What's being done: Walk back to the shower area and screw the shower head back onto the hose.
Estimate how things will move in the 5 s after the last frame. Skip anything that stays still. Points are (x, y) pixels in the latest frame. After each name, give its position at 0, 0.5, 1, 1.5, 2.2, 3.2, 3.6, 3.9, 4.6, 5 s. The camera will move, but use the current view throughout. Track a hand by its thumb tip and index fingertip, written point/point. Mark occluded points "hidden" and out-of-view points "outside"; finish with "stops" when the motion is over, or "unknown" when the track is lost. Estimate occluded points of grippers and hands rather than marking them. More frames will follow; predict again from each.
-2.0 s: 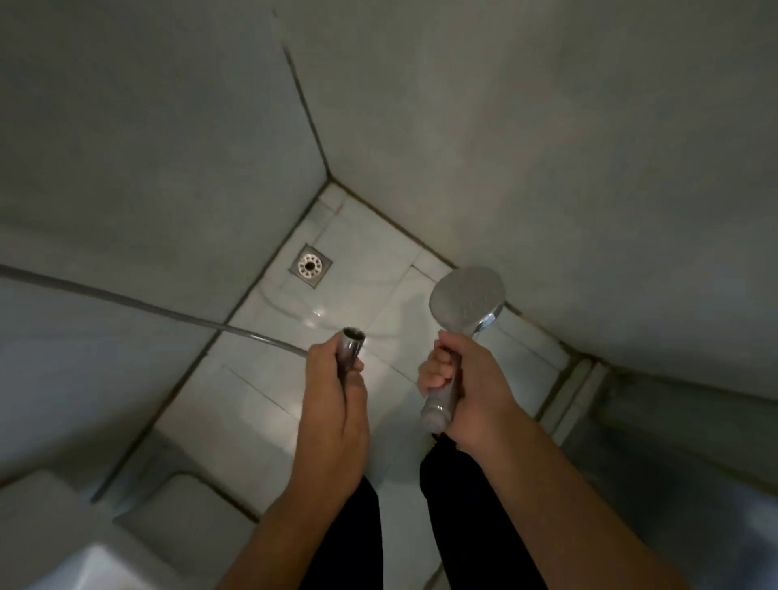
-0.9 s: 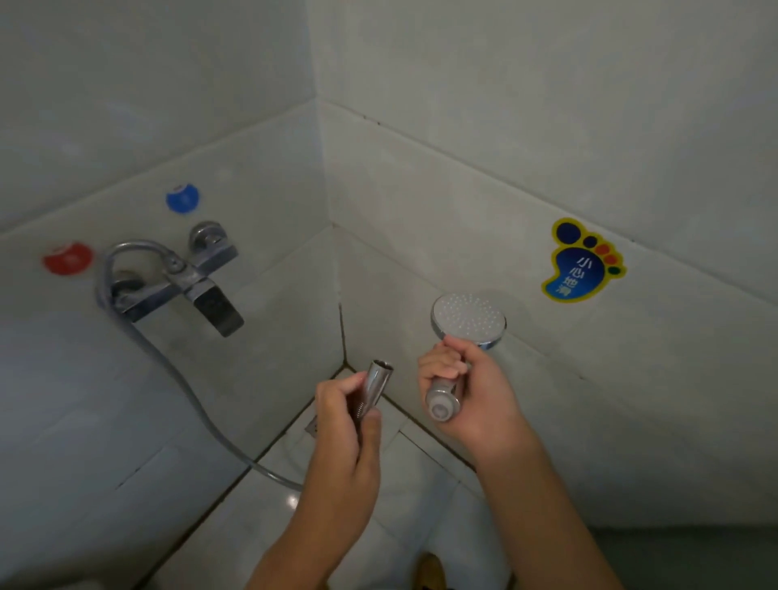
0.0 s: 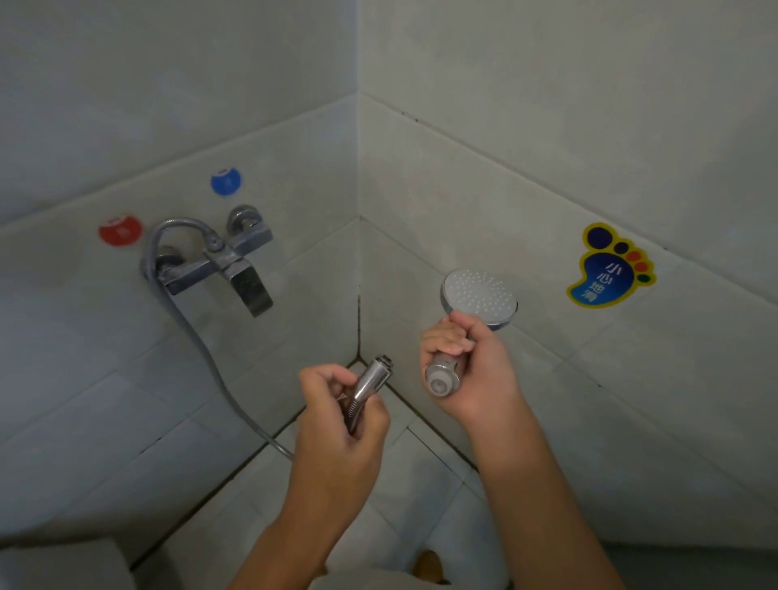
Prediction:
chrome shower head: (475, 305) (538, 287) (551, 285) (534, 287) (535, 297) (532, 305) (533, 308) (531, 309) (529, 298) (531, 307)
flexible metal shower hose: (233, 404) (244, 418) (240, 412) (230, 418) (236, 414) (241, 411) (234, 427) (239, 417) (246, 433) (247, 440)
left hand: (376, 395)/(363, 385) (384, 422)/(384, 423) (388, 425)/(383, 423) (390, 423)/(383, 416) (416, 425)/(394, 394) (403, 424)/(398, 437) (404, 424)/(415, 431) (405, 425)/(405, 434) (398, 420)/(426, 468) (404, 444)/(407, 463)
right hand: (446, 313)/(462, 331) (469, 304)/(475, 317) (472, 307)/(478, 323) (461, 311)/(467, 325) (462, 317)/(470, 329) (460, 328)/(467, 340) (462, 329)/(470, 341) (460, 330)/(466, 344) (455, 328)/(463, 347) (459, 335)/(469, 352)

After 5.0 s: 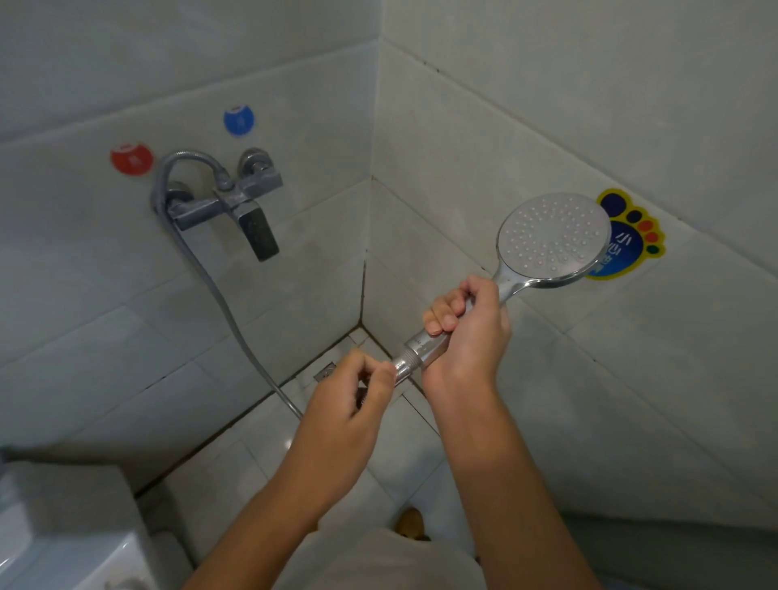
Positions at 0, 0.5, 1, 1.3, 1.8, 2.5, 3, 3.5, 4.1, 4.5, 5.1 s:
chrome shower head: (534, 254) (538, 260) (539, 256) (536, 253) (534, 256) (532, 259) (530, 260) (530, 261) (531, 268) stops
left hand: (395, 368)/(397, 389) (385, 380)/(389, 379) (410, 371)/(396, 354) (390, 353)/(397, 362) (406, 368)/(400, 374) (414, 373)/(403, 365) (408, 365)/(399, 370) (401, 361)/(403, 373) (411, 373)/(401, 371) (399, 361)/(403, 377) (404, 364)/(406, 381)

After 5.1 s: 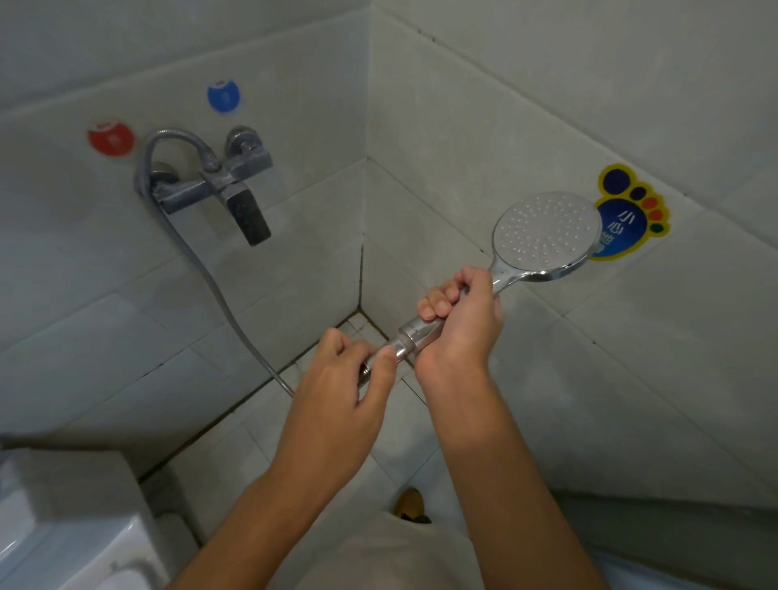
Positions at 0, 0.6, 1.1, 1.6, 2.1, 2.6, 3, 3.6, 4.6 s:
left hand: (394, 349)/(398, 366) (389, 343)/(398, 369) (405, 359)/(398, 352) (409, 373)/(393, 340) (408, 368)/(398, 338) (402, 355)/(399, 342) (393, 344)/(402, 369) (392, 342)/(400, 369) (399, 358)/(406, 340)

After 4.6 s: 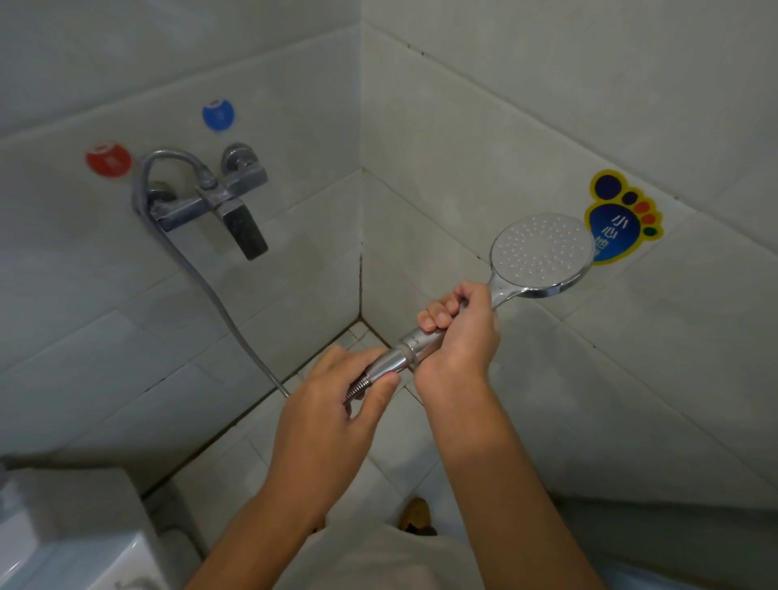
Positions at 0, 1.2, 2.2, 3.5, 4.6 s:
left hand: (394, 372)/(401, 352) (398, 380)/(387, 358) (399, 387)/(391, 367) (380, 355)/(396, 383) (384, 367)/(392, 374)

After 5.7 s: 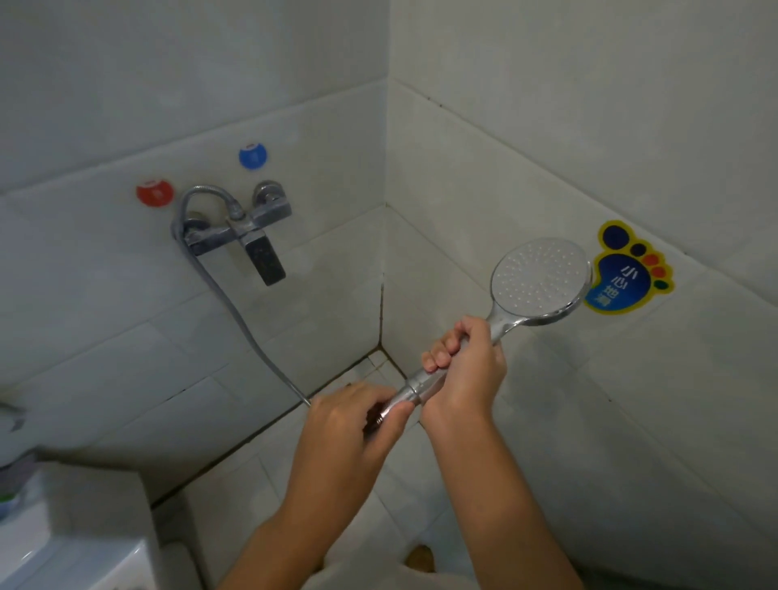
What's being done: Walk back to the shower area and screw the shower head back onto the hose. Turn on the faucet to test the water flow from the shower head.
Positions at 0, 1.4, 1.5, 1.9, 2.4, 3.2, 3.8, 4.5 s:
chrome shower head: (523, 296) (444, 257) (446, 258) (436, 267) (435, 278) (433, 290) (437, 291) (419, 281)
flexible metal shower hose: (255, 347) (275, 352) (275, 355) (273, 374) (282, 374) (282, 387) stops
left hand: (411, 399)/(408, 410) (263, 276)/(265, 293) (261, 275)/(264, 294) (262, 276)/(270, 292) (263, 277)/(272, 291) (264, 278)/(271, 293) (264, 278)/(271, 292) (262, 290)/(260, 308)
right hand: (453, 321)/(462, 332) (427, 275)/(421, 293) (430, 276)/(423, 294) (423, 283)/(419, 303) (422, 294)/(419, 313) (417, 308)/(417, 323) (417, 306)/(417, 317) (396, 309)/(401, 312)

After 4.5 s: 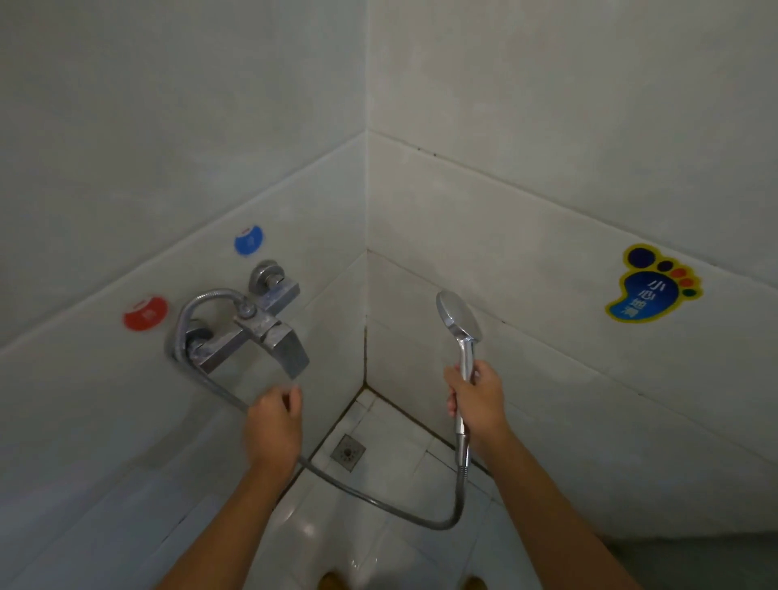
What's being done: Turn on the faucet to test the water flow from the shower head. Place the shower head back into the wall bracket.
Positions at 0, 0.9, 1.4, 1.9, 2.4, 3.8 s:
chrome shower head: (464, 337) (338, 282) (286, 103) hidden hidden hidden
flexible metal shower hose: (353, 493) (408, 506) (405, 386) (300, 93) hidden hidden
left hand: (291, 389)/(294, 411) (396, 368)/(388, 350) (349, 228)/(346, 209) outside unknown
right hand: (448, 371)/(455, 374) (363, 329)/(347, 321) (323, 224)/(321, 211) outside unknown

